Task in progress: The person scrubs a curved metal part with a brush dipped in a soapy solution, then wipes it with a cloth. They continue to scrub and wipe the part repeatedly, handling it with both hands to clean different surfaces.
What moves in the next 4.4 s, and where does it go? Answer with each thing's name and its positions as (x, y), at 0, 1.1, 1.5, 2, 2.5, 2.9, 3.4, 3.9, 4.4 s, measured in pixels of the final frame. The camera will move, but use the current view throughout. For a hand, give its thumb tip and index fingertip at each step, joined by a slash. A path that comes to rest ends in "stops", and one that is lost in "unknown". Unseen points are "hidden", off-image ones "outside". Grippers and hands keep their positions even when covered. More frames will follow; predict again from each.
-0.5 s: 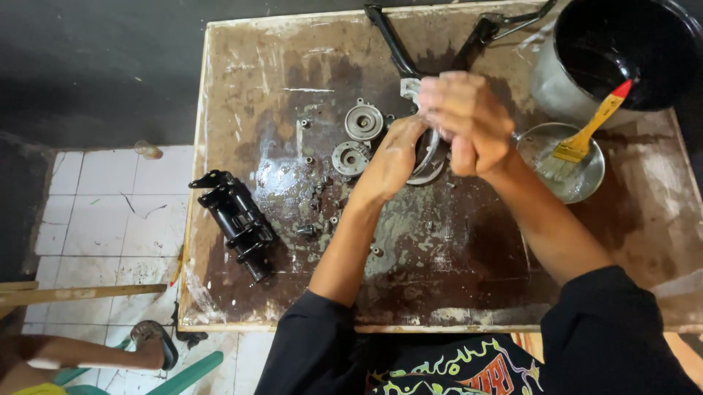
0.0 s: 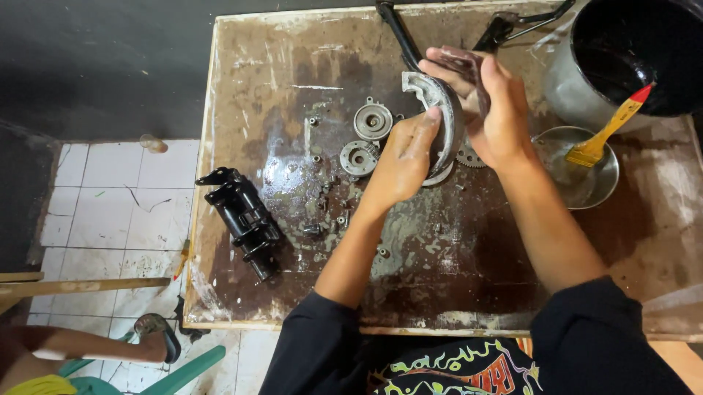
curved metal brake shoe: (447, 110) (433, 104) (427, 100) (417, 103) (401, 119) (412, 138) (408, 143) (408, 139) (414, 132)
small reddish-brown abrasive cloth: (472, 75) (463, 112) (456, 137) (451, 154) (432, 158) (420, 158) (428, 149) (434, 146) (422, 160)
left hand: (434, 109)/(452, 135) (425, 110)/(428, 136) (427, 106)/(425, 141) (417, 105)/(417, 114) (369, 97)/(385, 102) (392, 90)/(414, 115) (391, 97)/(411, 122) (389, 91)/(410, 113) (390, 89)/(412, 113)
right hand: (492, 59)/(449, 53) (446, 149)/(450, 91) (453, 143)/(451, 116) (431, 160)/(446, 128) (422, 159)/(421, 138) (417, 175)/(409, 149) (420, 163)/(414, 137) (423, 158)/(417, 134) (427, 166)/(413, 148)

